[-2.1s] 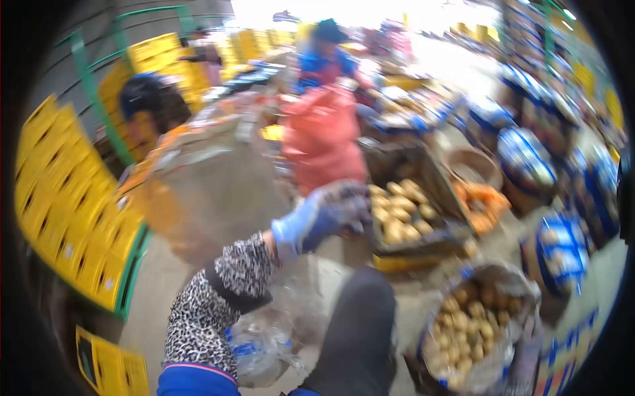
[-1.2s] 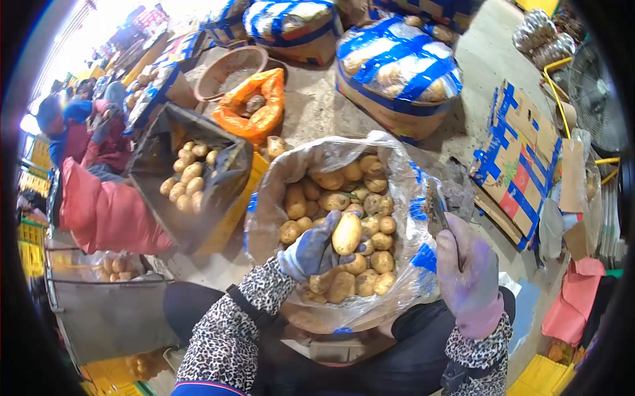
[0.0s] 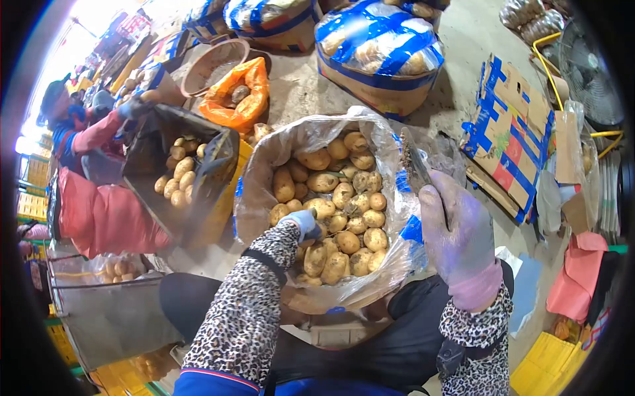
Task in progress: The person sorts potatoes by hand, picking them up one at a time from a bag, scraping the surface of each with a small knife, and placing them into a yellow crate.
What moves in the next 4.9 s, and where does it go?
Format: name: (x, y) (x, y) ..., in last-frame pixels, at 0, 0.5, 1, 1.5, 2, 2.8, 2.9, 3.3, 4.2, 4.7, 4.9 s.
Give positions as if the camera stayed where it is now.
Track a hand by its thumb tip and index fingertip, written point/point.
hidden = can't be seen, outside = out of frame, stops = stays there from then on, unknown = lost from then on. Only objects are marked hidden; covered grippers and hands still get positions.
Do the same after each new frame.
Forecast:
small knife: (415, 165) (370, 179) (364, 191) (356, 206) (410, 201) (299, 229) (298, 226) (281, 219) (438, 175) (324, 207) (307, 224)
small round potato: hidden (144, 322) (58, 327) hidden hidden hidden hidden hidden hidden hidden hidden
large oval potato: (313, 158) (313, 158) (313, 158) (313, 158) (315, 154) (260, 237) (259, 235) (257, 241) hidden hidden hidden
left hand: (319, 231)/(314, 217) (119, 302)/(128, 281) unknown
right hand: (428, 193)/(432, 174) (369, 199)/(371, 183) (366, 193)/(371, 179) (373, 232)/(375, 208) (425, 224)/(428, 200) (309, 246)/(310, 247) (303, 242)/(304, 242) (283, 242)/(289, 233) (438, 198)/(419, 197) (323, 234)/(323, 227) (293, 253)/(301, 231)

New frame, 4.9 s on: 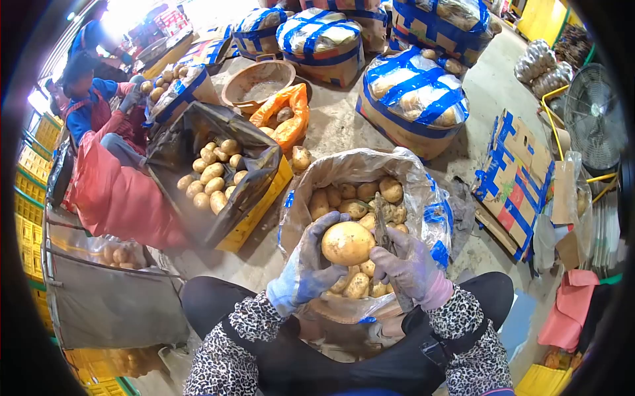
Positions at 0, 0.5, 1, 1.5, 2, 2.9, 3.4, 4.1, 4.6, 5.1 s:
small knife: (382, 230) (375, 226) (355, 224) (361, 256) (361, 249) (361, 235) hidden hidden (458, 202) (498, 222)
large round potato: (347, 244) (341, 239) (332, 241) (235, 184) hidden hidden hidden hidden hidden hidden
long brownish potato: (391, 189) (391, 189) (391, 189) (391, 189) (380, 201) (339, 241) (271, 228) hidden hidden hidden
left hand: (348, 269)/(335, 215) (336, 264)/(333, 219) (339, 267)/(331, 212) (247, 180)/(254, 177) (399, 197)/(390, 185) (328, 234)/(343, 216) (267, 222)/(275, 202) (189, 238)/(182, 195) (283, 188)/(280, 171) (379, 199)/(370, 200)
right hand: (373, 250)/(370, 237) (359, 254)/(367, 232) (362, 245)/(361, 238) (376, 269)/(377, 256) (416, 282)/(419, 272) (370, 253)/(368, 243) (383, 235)/(376, 234) (398, 227)/(392, 225) (460, 221)/(452, 207) (491, 230)/(484, 222)

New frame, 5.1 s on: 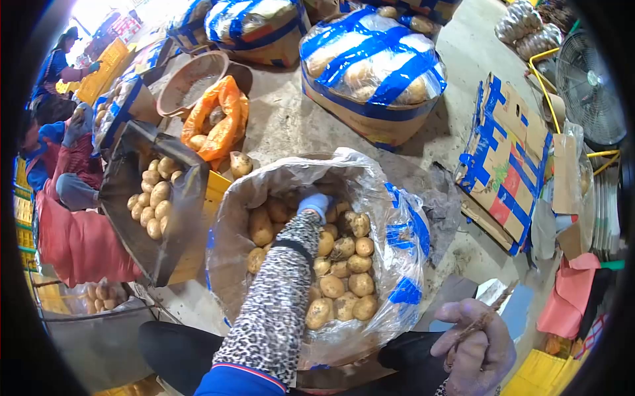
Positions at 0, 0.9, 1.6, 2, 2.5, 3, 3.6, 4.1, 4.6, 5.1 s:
small knife: (483, 317) (395, 286) (263, 316) (249, 307) (346, 291) (381, 307) (258, 330) (263, 308) (247, 336) (257, 336)
smooth yellow potato: hidden (325, 216) (218, 331) (210, 323) hidden hidden hidden hidden hidden hidden
large muddy potato: hidden hidden hidden hidden (305, 254) (308, 224) (222, 353) (241, 314) (233, 310) (232, 304)
left hand: (336, 204)/(326, 204) (334, 225)/(310, 207) (214, 356)/(239, 308) (181, 312)/(225, 303) (293, 238)/(297, 221) (313, 243)/(305, 205) (221, 379)/(233, 328) (263, 329)/(223, 281) (249, 337)/(233, 294) (210, 293)/(235, 278)
right hand: (462, 343)/(461, 303) (393, 325)/(401, 291) (274, 345)/(282, 323) (259, 329)/(264, 313) (346, 328)/(355, 300) (390, 334)/(394, 310) (268, 352)/(268, 329) (278, 335)/(274, 311) (274, 347)/(266, 329) (275, 350)/(264, 332)

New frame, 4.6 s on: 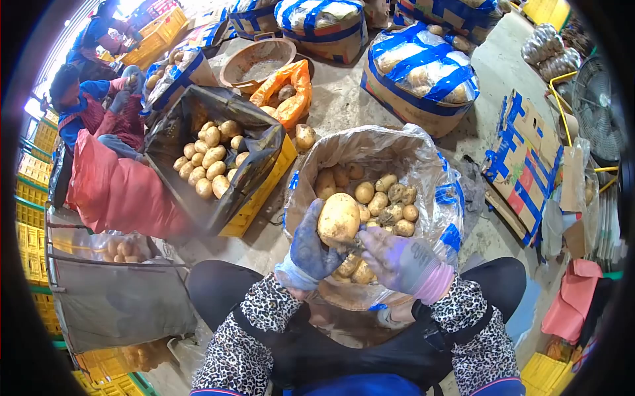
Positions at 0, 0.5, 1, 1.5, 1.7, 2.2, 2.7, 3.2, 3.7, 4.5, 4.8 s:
small knife: (346, 245) (355, 246) (366, 219) (376, 213) (375, 213) (375, 260) (388, 242) (406, 214) (404, 205) (447, 209) (446, 190)
large muddy potato: (338, 220) (335, 217) (337, 218) (348, 218) (351, 218) (233, 160) hidden hidden hidden hidden hidden
round golden potato: hidden hidden hidden hidden hidden hidden hidden (371, 228) (320, 217) hidden hidden
left hand: (354, 241)/(341, 205) (321, 203)/(340, 195) (323, 202)/(344, 196) (343, 235)/(349, 195) (359, 247)/(345, 190) (235, 162)/(238, 157) (373, 203)/(356, 190) (378, 253)/(369, 201) (296, 218)/(338, 204) (361, 215)/(364, 207) (372, 223)/(370, 195)
right hand: (371, 254)/(367, 235) (369, 259)/(363, 240) (381, 240)/(378, 224) (387, 234)/(385, 225) (381, 237)/(383, 225) (386, 268)/(394, 264) (425, 271)/(430, 268) (390, 251)/(402, 209) (389, 228)/(399, 207) (431, 227)/(444, 202) (458, 207)/(452, 203)

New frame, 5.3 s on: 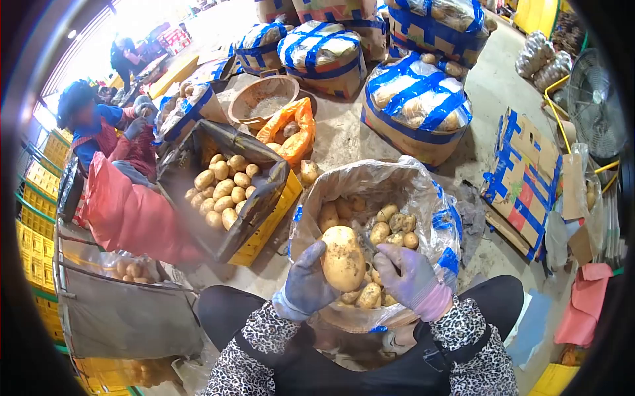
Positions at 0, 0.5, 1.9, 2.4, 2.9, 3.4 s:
small knife: (369, 247) (349, 274) (364, 235) (362, 261) (413, 256) (410, 231)
large dirt-speckled potato: (342, 258) (331, 242) (334, 249) (231, 189) hidden hidden
elongated potato: (328, 215) (328, 215) (328, 215) (328, 215) (324, 220) (357, 217)
left hand: (317, 243)/(346, 237) (310, 230)/(338, 223) (314, 231)/(344, 230) (261, 199)/(267, 191) (346, 200)/(342, 198) (359, 215)/(354, 210)
right hand: (377, 261)/(375, 250) (372, 274)/(369, 264) (377, 252)/(376, 247) (380, 275)/(383, 265) (431, 268)/(428, 250) (426, 247)/(428, 236)

